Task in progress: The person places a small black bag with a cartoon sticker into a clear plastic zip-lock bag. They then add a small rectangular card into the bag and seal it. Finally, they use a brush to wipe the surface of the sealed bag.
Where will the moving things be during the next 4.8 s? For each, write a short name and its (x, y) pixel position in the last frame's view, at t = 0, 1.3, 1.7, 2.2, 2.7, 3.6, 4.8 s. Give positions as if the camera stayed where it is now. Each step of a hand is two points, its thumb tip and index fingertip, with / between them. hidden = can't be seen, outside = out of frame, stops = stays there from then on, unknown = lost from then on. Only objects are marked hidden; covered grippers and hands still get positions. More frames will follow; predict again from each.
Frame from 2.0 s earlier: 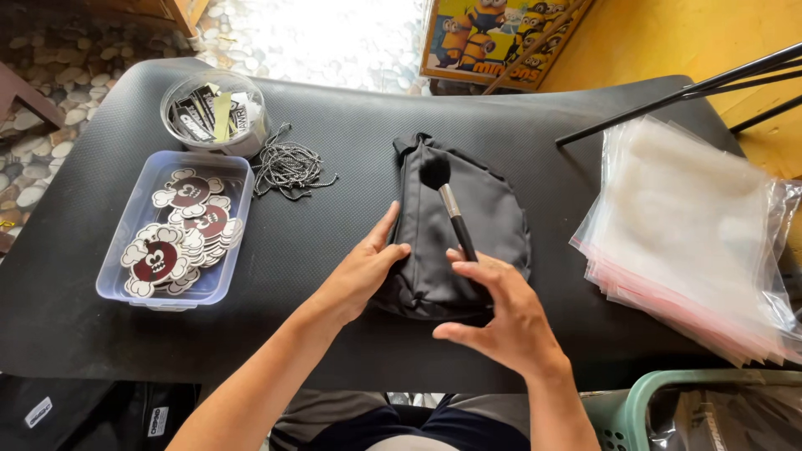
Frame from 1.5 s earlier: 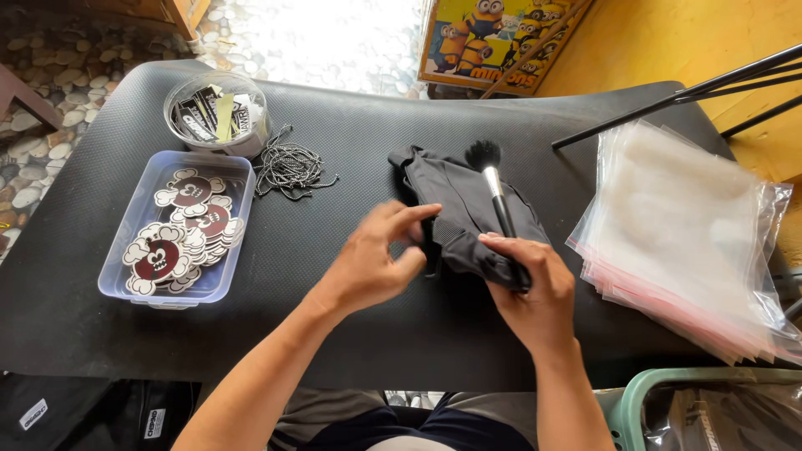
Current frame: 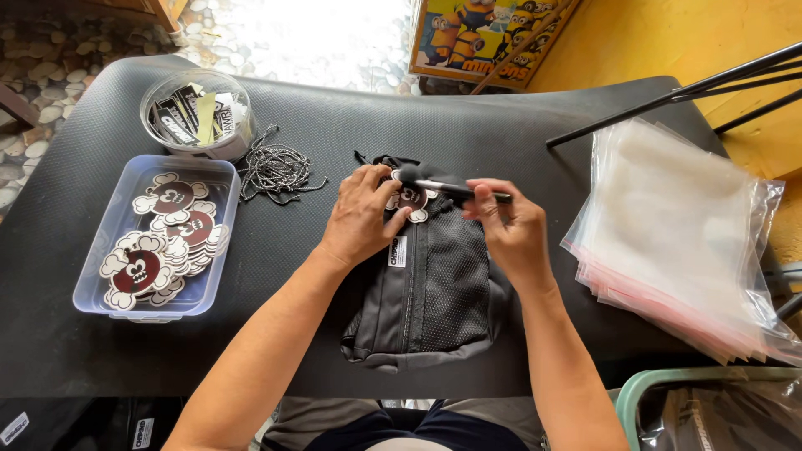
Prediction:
black makeup brush: (451, 188) (451, 188) (481, 286) (531, 267) (481, 233) (478, 314) (544, 203)
left hand: (407, 211)/(399, 186) (397, 207)/(394, 190) (396, 205)/(394, 190) (397, 206)/(394, 189) (385, 196)/(392, 189) (393, 202)/(392, 191) (394, 165)/(386, 160)
right hand: (476, 191)/(469, 187) (468, 188)/(461, 184) (516, 228)/(496, 256) (572, 221)/(550, 248) (518, 199)/(497, 217) (500, 237)/(483, 269) (479, 214)/(484, 198)

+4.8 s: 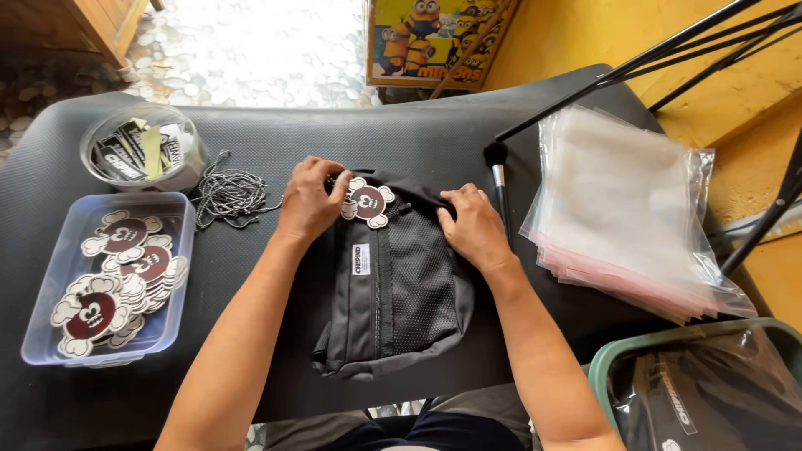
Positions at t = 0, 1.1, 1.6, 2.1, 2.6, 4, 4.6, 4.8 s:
small black bag with skull tag: (395, 276) (404, 293) (405, 292) (406, 294) (399, 291) stops
clear plastic zip-lock bag: hidden (619, 197) (622, 198) (669, 178) (413, 151) (387, 179) (383, 168) (388, 166)
left hand: (350, 175)/(342, 171) (346, 185)/(341, 184) (346, 185)/(341, 184) (346, 184)/(343, 182) (365, 201)/(347, 145) (370, 192)/(348, 168) (296, 142)/(278, 140) (344, 171)/(329, 138)
right hand: (440, 212)/(442, 197) (617, 230)/(620, 223) (677, 181)/(689, 181) (705, 134)/(725, 140) (391, 194)/(366, 191) (442, 143)/(421, 131) (463, 172)/(452, 161) (457, 168)/(449, 158)

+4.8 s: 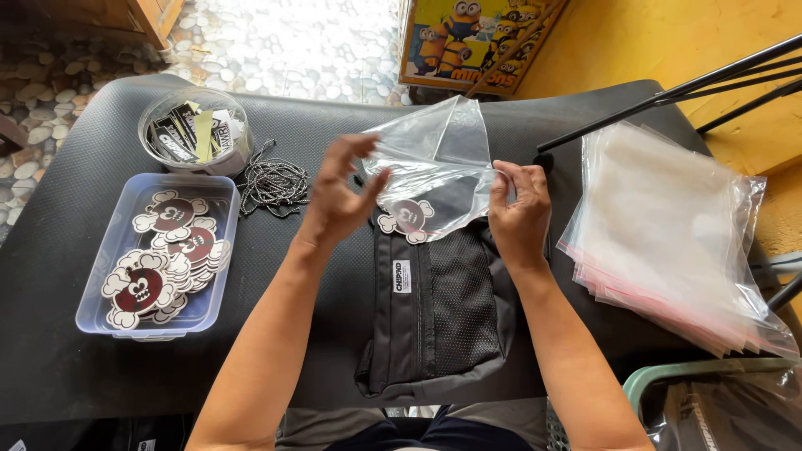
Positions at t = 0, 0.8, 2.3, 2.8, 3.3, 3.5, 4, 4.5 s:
clear plastic zip-lock bag: (432, 168) (466, 92) (410, 144) (413, 149) (417, 149) stops
left hand: (392, 170)/(379, 136) (401, 79)/(408, 95) (354, 182)/(354, 159) (358, 192)/(358, 166) stops
right hand: (503, 175)/(496, 165) (553, 71)/(563, 50) (467, 178)/(475, 175) (475, 188)/(484, 189) (478, 195)/(487, 195) (481, 193)/(490, 194) (476, 219)/(491, 200) (499, 201)/(501, 197)

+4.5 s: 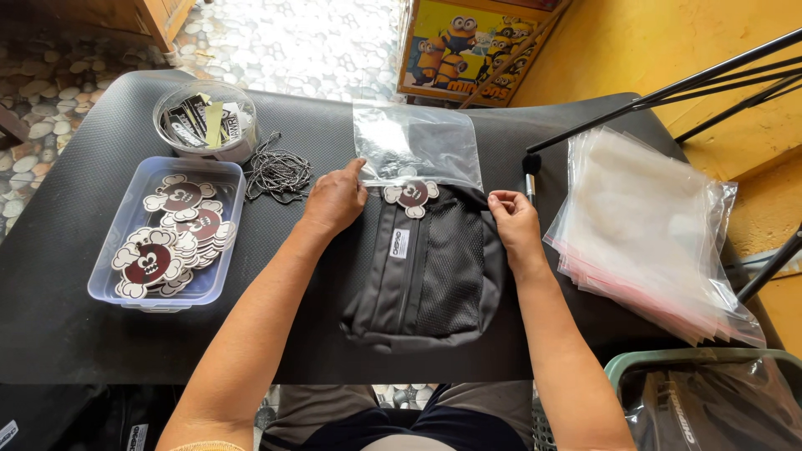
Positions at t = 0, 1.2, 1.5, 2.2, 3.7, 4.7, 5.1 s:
small black bag with skull tag: (426, 263) (411, 246) (411, 260) (416, 230) (424, 233) (420, 190) (419, 188)
clear plastic zip-lock bag: (417, 149) (415, 151) (413, 154) (412, 153) (420, 176) stops
left hand: (361, 188)/(363, 162) (358, 194)/(367, 180) (361, 212)/(368, 196) (361, 214)/(370, 196) (363, 254)/(374, 232) (362, 253)/(369, 225) (367, 254)/(371, 223)
right hand: (491, 198)/(493, 194) (468, 203)/(473, 198) (474, 226)/(487, 203) (483, 222)/(492, 212) (436, 315)/(432, 291) (448, 256)/(449, 244) (411, 260)/(408, 246)

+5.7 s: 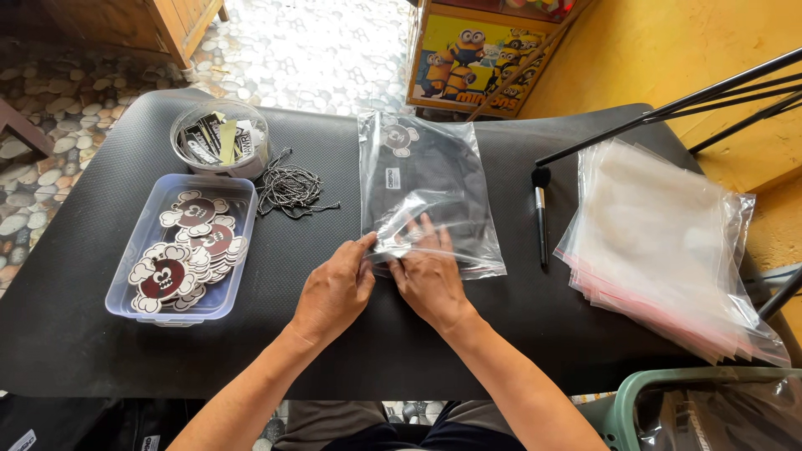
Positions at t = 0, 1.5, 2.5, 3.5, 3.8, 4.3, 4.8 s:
small black bag with skull tag: (426, 188) (427, 197) (425, 217) (426, 209) stops
clear plastic zip-lock bag: (427, 194) (425, 202) (426, 223) (423, 216) stops
left hand: (365, 264)/(371, 235) (370, 270)/(381, 267) (369, 300)/(361, 303) (302, 187)/(291, 180) (237, 133)/(205, 141) (210, 127)/(195, 136) (212, 108)/(207, 117)
right hand: (389, 258)/(390, 235) (499, 278)/(489, 266) (485, 307)/(488, 302) (469, 288)/(473, 258) (467, 284)/(471, 260) stops

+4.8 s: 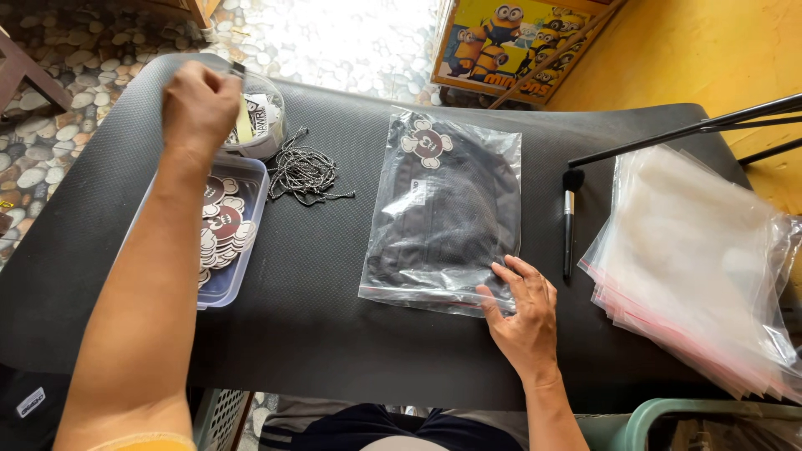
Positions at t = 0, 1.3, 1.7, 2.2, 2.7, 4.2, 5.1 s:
small black rectangular logo card: (236, 71) (472, 256) (472, 242) (475, 229) (457, 228) (458, 247) (458, 247)
left hand: (230, 80)/(225, 90) (473, 241)/(471, 248) (462, 224)/(470, 239) (474, 234)/(445, 215) (462, 253)/(433, 212) (434, 300)/(451, 283) (470, 309)/(467, 311)
right hand: (480, 291)/(492, 269) (501, 265)/(499, 254) (500, 263)/(499, 254) (499, 271)/(496, 261) (504, 275)/(501, 265) (550, 313)/(545, 292) (518, 310)/(531, 289)

